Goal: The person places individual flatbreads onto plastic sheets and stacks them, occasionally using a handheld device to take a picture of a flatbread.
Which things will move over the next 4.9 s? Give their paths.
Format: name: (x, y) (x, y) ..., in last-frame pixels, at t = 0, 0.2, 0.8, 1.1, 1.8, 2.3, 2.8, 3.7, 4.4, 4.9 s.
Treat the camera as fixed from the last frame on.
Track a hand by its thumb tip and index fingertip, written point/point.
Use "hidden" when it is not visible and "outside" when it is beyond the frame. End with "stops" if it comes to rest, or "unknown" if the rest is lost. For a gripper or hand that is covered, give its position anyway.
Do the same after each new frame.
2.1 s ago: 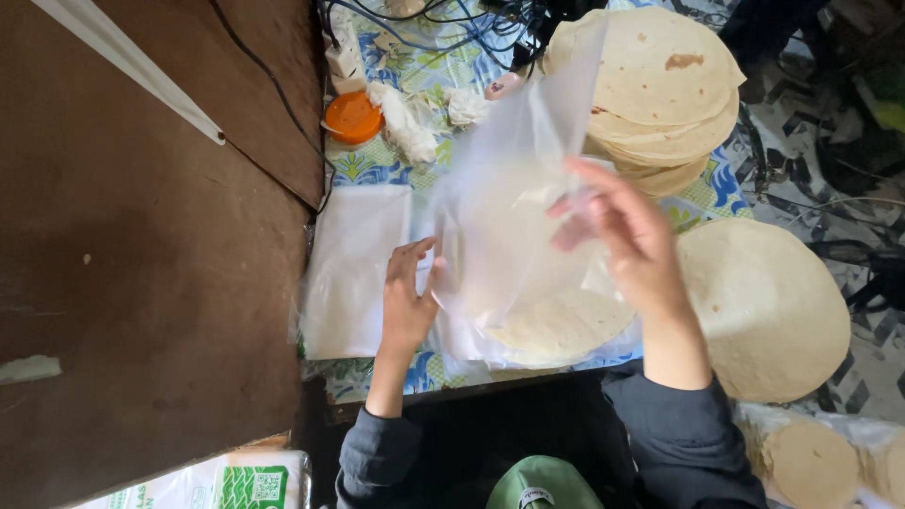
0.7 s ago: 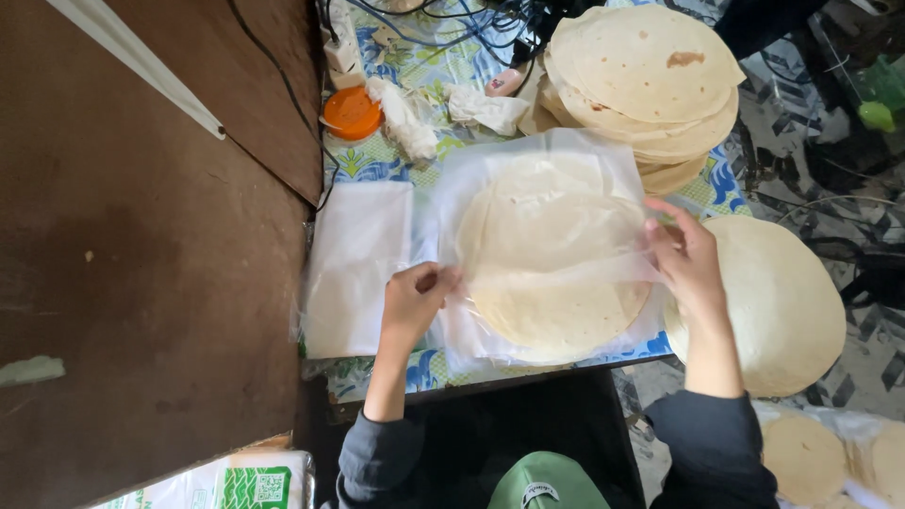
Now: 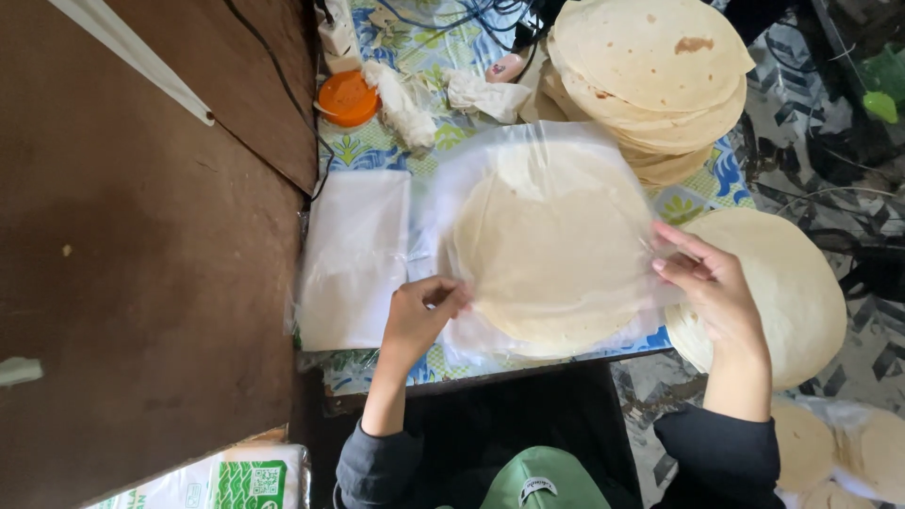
clear plastic sheet: (549, 236) (549, 235) (550, 243) (550, 247) (537, 257) (544, 244) stops
left hand: (463, 291)/(464, 296) (466, 299)/(466, 303) (465, 313)/(464, 318) (463, 312)/(460, 315) (537, 252)/(476, 201) (464, 255)/(406, 224) (526, 271)/(484, 216) (580, 303)/(552, 235) (582, 289)/(549, 239) (585, 382)/(607, 306)
right hand: (658, 269)/(659, 225) (651, 281)/(653, 230) (650, 306)/(657, 253) (650, 310)/(657, 254) (563, 226)/(604, 182) (662, 259)/(700, 227) (685, 257)/(699, 249) (820, 318)/(812, 301) unknown

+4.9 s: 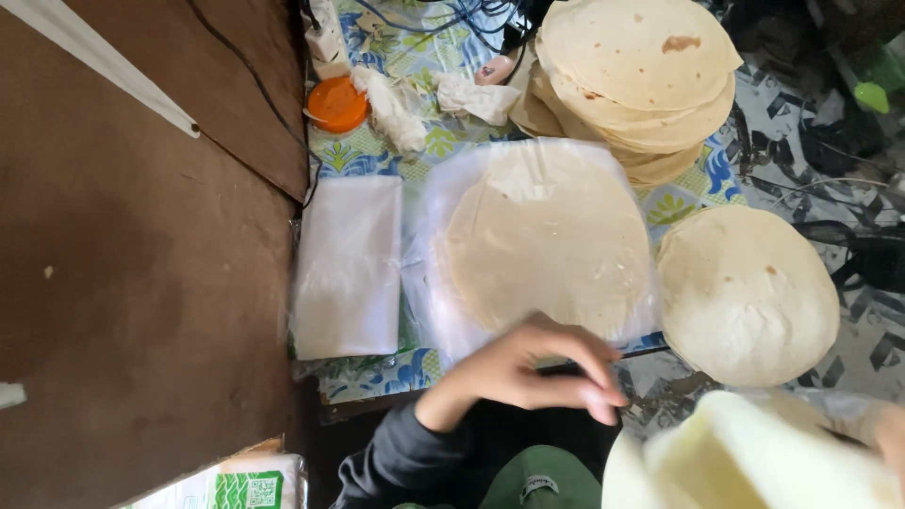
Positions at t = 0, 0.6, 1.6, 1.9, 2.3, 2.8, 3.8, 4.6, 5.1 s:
plain pale flatbread: hidden (655, 363) (649, 379) (654, 328) (562, 276) (560, 267) (544, 270) stops
left hand: (578, 388)/(598, 311) (612, 430)/(626, 345) (576, 402)/(594, 341) (549, 310)/(547, 257) (476, 218)/(465, 221) (464, 220)/(453, 219) (464, 241)/(446, 250) (384, 269)/(333, 262) (379, 263)/(370, 264)

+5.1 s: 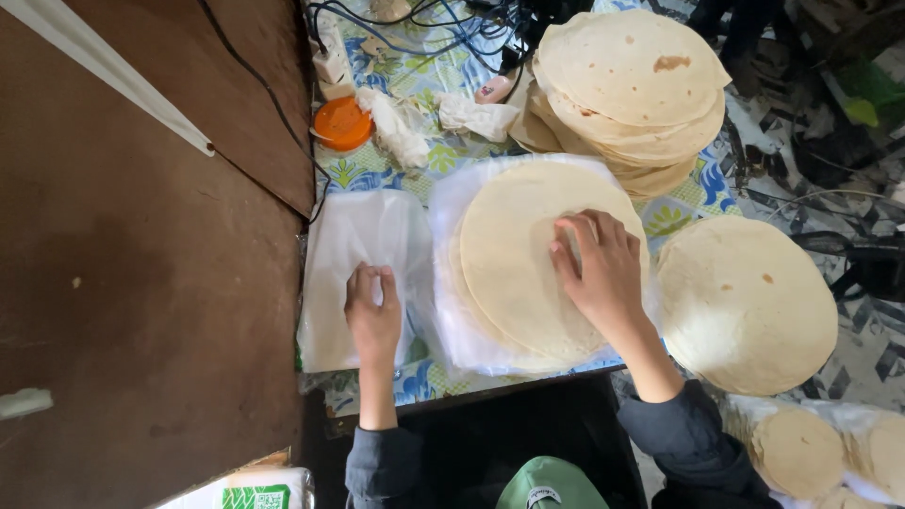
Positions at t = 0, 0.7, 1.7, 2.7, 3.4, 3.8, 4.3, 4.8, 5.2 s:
clear plastic sheet: (363, 274) (360, 279) (488, 267) (545, 247) (539, 261) stops
left hand: (388, 271)/(379, 273) (382, 316)/(350, 304) (450, 316)/(453, 276) (464, 273)/(403, 231) (460, 313)/(409, 256) (530, 277)/(490, 226) (450, 286)/(401, 254) (385, 311)/(352, 292) (384, 317)/(352, 299)
right hand: (555, 249)/(561, 225) (551, 256)/(561, 223) (531, 257)/(496, 239) (639, 260)/(646, 213) (621, 289)/(632, 230) (554, 250)/(576, 202) (650, 259)/(669, 227) (662, 265)/(680, 248) (657, 268)/(683, 256)

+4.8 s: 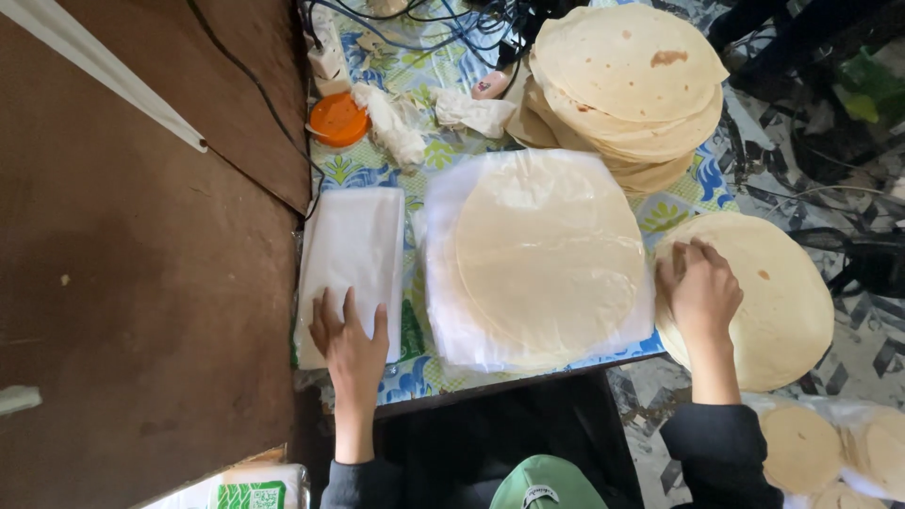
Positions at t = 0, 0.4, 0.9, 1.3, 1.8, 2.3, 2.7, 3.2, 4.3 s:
flatbread with brown spots: (747, 301) (747, 301) (747, 301) (747, 301) (747, 301) (746, 302) (753, 300) (759, 292) (875, 369)
left hand: (383, 307)/(349, 288) (381, 313)/(349, 295) (384, 315)/(343, 295) (385, 316)/(345, 296) (386, 316)/(346, 296) (385, 318)/(346, 296) (386, 317)/(347, 297) (384, 318)/(345, 297) (515, 301)/(512, 267)
right hand: (662, 261)/(679, 244) (656, 264)/(682, 252) (653, 260)/(680, 245) (660, 262)/(682, 249) (673, 259)/(686, 250) (685, 256)/(696, 247) (751, 268)/(749, 250) (796, 297)/(789, 275) (869, 268)/(876, 238)

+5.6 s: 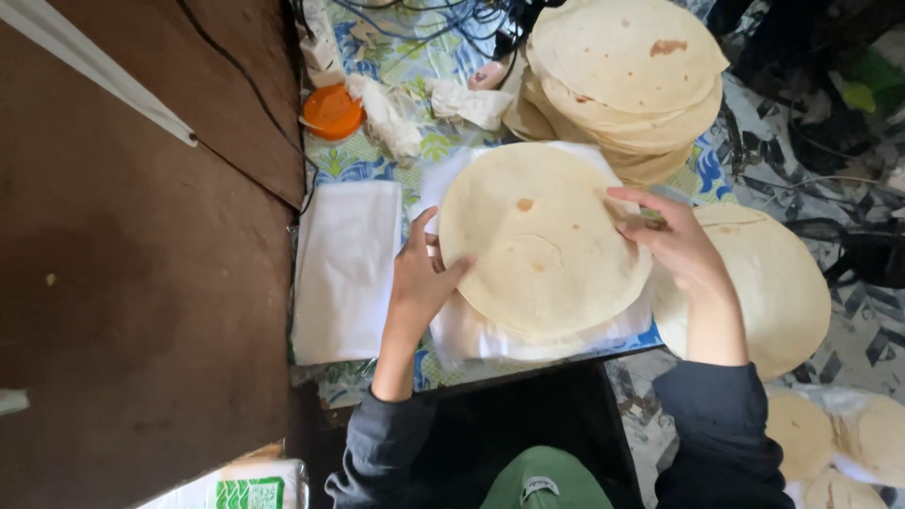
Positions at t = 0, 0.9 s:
left hand: (466, 257)/(433, 208) (353, 295)/(327, 278)
right hand: (626, 224)/(617, 189) (420, 315)/(407, 285)

